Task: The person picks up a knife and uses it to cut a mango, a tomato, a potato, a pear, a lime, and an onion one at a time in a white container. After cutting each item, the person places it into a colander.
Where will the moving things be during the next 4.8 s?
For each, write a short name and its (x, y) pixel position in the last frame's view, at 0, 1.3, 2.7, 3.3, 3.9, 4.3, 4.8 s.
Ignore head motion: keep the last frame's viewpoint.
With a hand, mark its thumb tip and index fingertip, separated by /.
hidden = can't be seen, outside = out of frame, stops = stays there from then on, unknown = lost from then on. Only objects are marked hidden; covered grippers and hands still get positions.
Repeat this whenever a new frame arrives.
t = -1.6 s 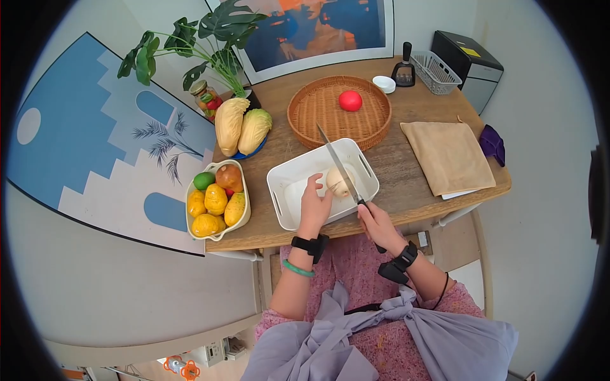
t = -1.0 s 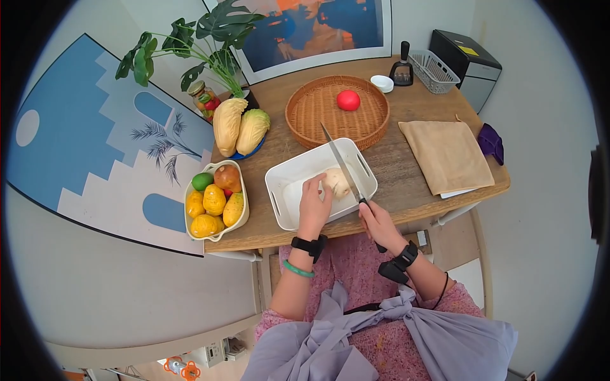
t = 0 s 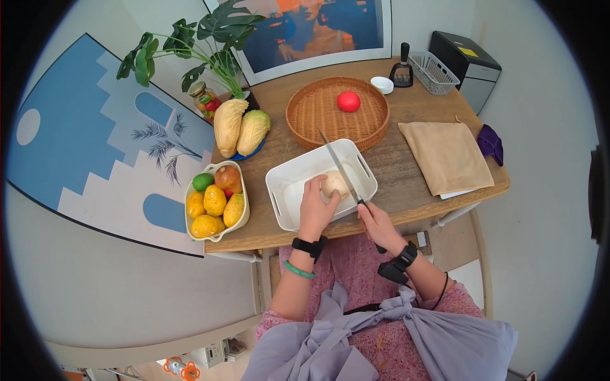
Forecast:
left hand: (336, 192)/(326, 177) (331, 190)/(320, 176) (318, 191)/(316, 178) (319, 189)/(316, 178) (329, 193)/(319, 178) (335, 202)/(325, 181) (330, 200)/(321, 176)

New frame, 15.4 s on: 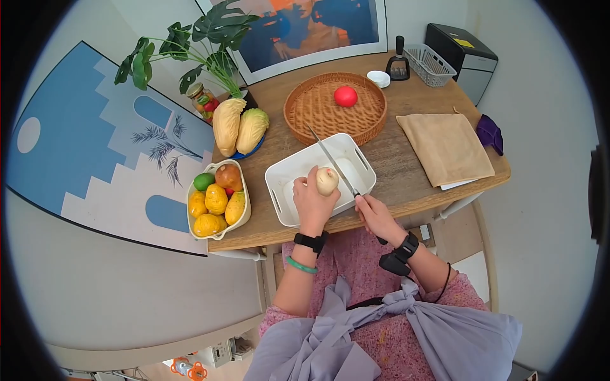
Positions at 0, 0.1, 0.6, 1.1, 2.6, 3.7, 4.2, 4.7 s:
left hand: (334, 191)/(316, 168) (334, 192)/(315, 169) (334, 190)/(314, 174) (334, 188)/(315, 174) (329, 186)/(314, 170) (321, 182)/(311, 168) (332, 189)/(314, 172) (331, 186)/(316, 179)

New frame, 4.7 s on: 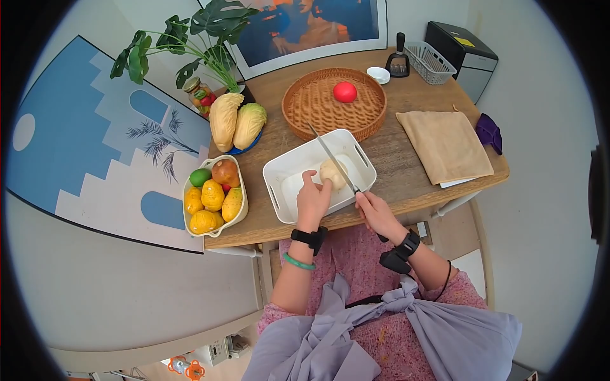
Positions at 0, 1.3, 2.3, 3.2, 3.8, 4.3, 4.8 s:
long knife with black handle: (343, 174) (351, 170) (355, 166) (347, 172) (346, 175) (345, 174) (341, 176)
pale white onion: (333, 173) (338, 158) (342, 161) (331, 177) (328, 175) stops
left hand: (330, 183)/(315, 175) (327, 185)/(311, 168) (344, 176)/(333, 149) (333, 188)/(317, 168) (331, 184)/(314, 167) stops

